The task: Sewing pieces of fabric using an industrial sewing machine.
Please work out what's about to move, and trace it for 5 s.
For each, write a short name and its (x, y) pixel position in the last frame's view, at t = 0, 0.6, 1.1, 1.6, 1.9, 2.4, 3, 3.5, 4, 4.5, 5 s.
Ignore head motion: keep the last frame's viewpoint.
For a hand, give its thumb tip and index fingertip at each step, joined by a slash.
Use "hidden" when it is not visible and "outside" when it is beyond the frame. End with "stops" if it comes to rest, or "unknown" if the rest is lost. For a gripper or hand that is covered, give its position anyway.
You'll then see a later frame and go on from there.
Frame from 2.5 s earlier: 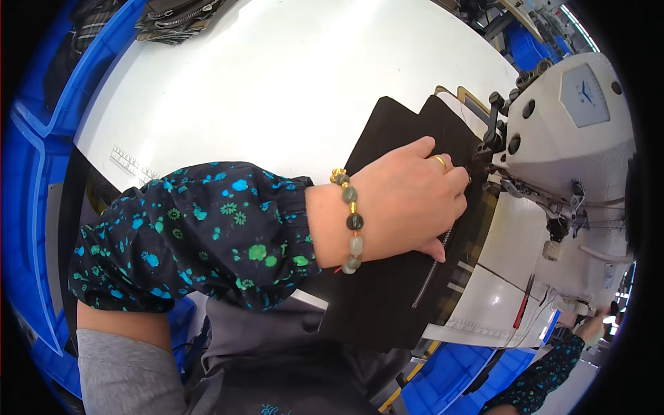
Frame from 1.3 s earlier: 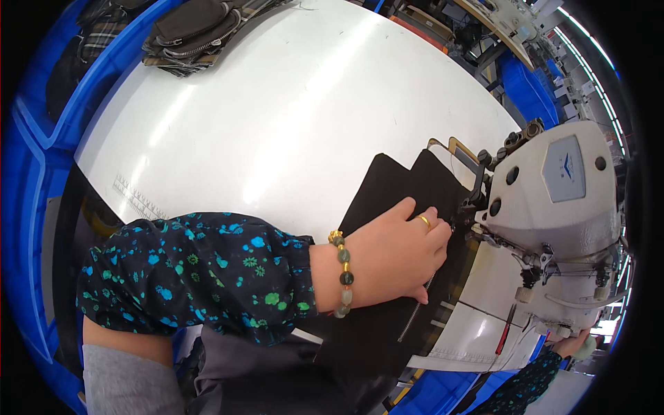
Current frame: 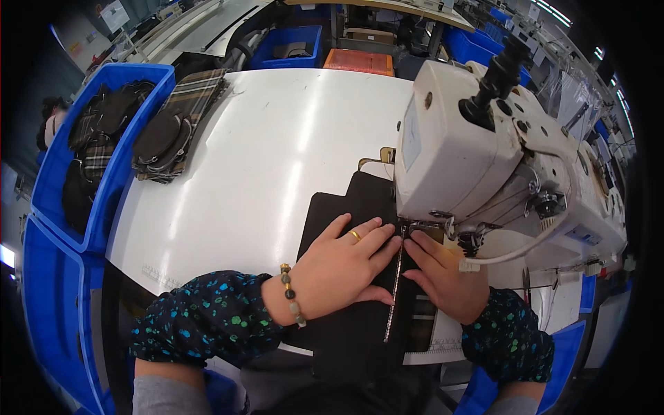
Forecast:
right hand: (410, 277)/(410, 245) (406, 278)/(412, 244) (403, 278)/(407, 244) (402, 275)/(405, 242) (404, 276)/(408, 242) (403, 276)/(408, 242) (412, 262)/(415, 232) (472, 214)/(464, 210) (403, 295)/(409, 253) (405, 294)/(412, 250) (398, 304)/(405, 255)

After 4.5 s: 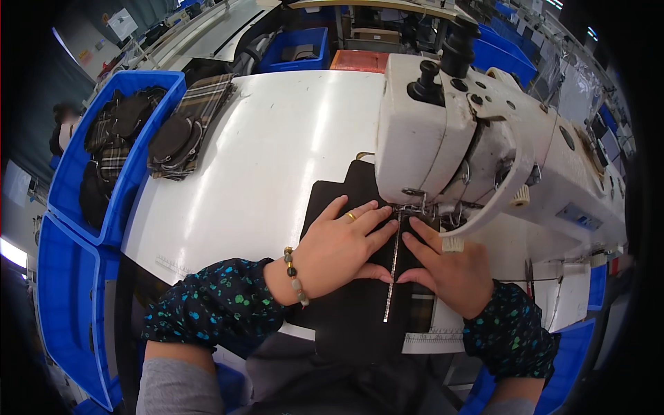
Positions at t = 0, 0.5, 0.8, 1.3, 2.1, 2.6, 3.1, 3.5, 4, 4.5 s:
black fabric panel with zipper and plaid layer: (368, 259) (369, 258) (368, 253) (368, 254) (371, 227) (371, 226) (372, 217) (373, 213) (368, 212) (365, 210)
left hand: (386, 277)/(391, 223) (381, 287)/(393, 243) (382, 283)/(394, 240) (381, 286)/(392, 239) (380, 282)/(389, 238) (379, 284)/(387, 244) (381, 272)/(390, 231) (383, 270)/(390, 229) (376, 279)/(385, 248) (380, 275)/(388, 241)
right hand: (405, 284)/(412, 242) (398, 294)/(404, 246) (399, 289)/(406, 240) (400, 285)/(412, 226) (399, 283)/(410, 234) (391, 304)/(403, 250) (393, 294)/(406, 241) (395, 291)/(406, 239) (392, 302)/(398, 263) (393, 297)/(401, 260)

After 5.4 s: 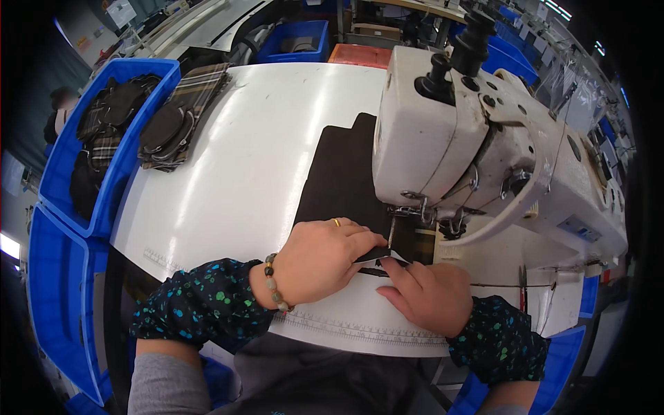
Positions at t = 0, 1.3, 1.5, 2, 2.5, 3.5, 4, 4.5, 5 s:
left hand: (354, 263)/(381, 241) (370, 241)/(375, 231) (370, 243)/(376, 232) (363, 280)/(386, 262) (367, 281)/(386, 259) (367, 283)/(384, 256) (364, 291)/(386, 257) (368, 277)/(387, 245) (367, 270)/(387, 239)
right hand: (385, 298)/(392, 274) (407, 274)/(401, 258) (408, 276)/(401, 257) (400, 294)/(405, 292) (395, 295)/(408, 302) (403, 280)/(407, 270) (395, 279)/(396, 257) (397, 268)/(398, 244) (399, 265)/(400, 241)

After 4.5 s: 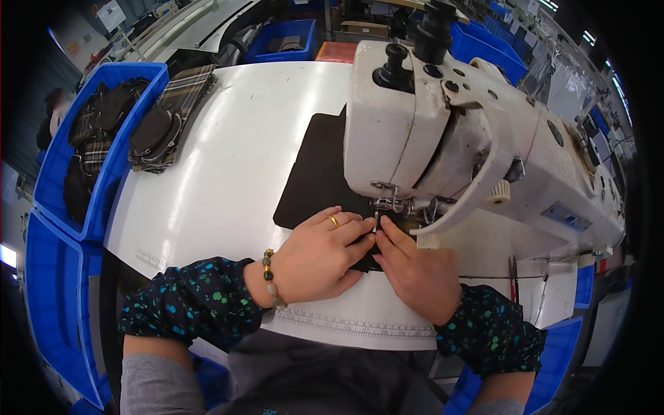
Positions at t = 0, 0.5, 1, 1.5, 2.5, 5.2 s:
black fabric panel with zipper and plaid layer: (344, 187) (341, 186) (345, 181) (346, 178) (347, 176) (348, 210)
left hand: (354, 271)/(371, 239) (352, 265)/(371, 233) (355, 257)/(372, 225) (356, 254)/(372, 224) (357, 243)/(371, 220) (402, 252)/(403, 210)
right hand: (383, 262)/(383, 238) (385, 259)/(385, 235) (388, 249)/(387, 227) (396, 240)/(393, 222) (391, 245)/(386, 225) (626, 233)/(623, 221)

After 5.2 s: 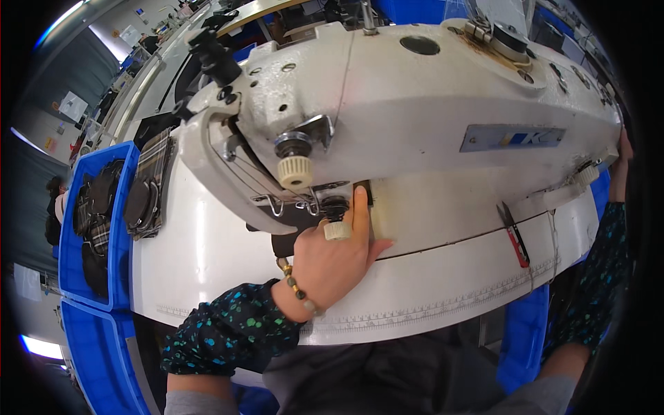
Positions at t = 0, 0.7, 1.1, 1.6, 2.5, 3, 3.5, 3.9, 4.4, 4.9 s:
black fabric panel with zipper and plaid layer: (306, 218) (375, 211) (374, 209) (386, 206) (419, 202) (392, 209) (359, 197) stops
left hand: (375, 240)/(359, 199) (348, 278)/(343, 245) (368, 267)/(365, 245) (373, 244)/(385, 215) (375, 234)/(391, 201) (360, 244)/(367, 213) (302, 254)/(296, 232) (303, 215)/(300, 210) (309, 224)/(322, 204) (306, 219)/(319, 199)

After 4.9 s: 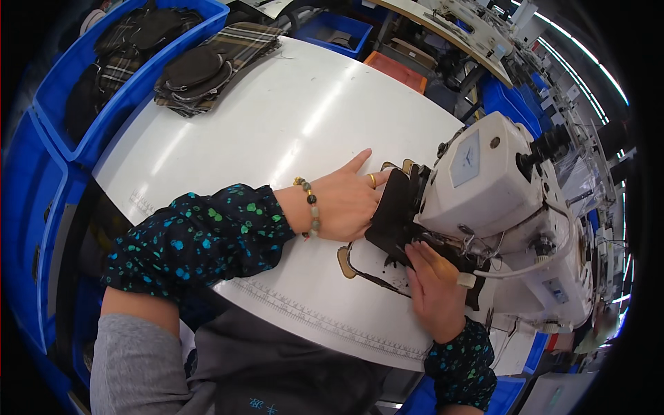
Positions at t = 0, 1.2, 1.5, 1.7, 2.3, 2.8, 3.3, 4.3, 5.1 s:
left hand: (366, 223)/(383, 213) (361, 260)/(386, 244) (368, 258)/(393, 242) (370, 258)/(396, 242) (377, 256)/(397, 241) (381, 257)/(397, 242) (383, 256)/(388, 243) (383, 255)/(386, 246) (374, 257)/(399, 240)
right hand: (408, 272)/(410, 248) (404, 275)/(412, 251) (411, 276)/(419, 249) (519, 308)/(526, 290) (581, 324)/(585, 320) (597, 312)/(593, 312) (592, 321)/(588, 316) (592, 321)/(589, 314) (578, 329)/(579, 320)

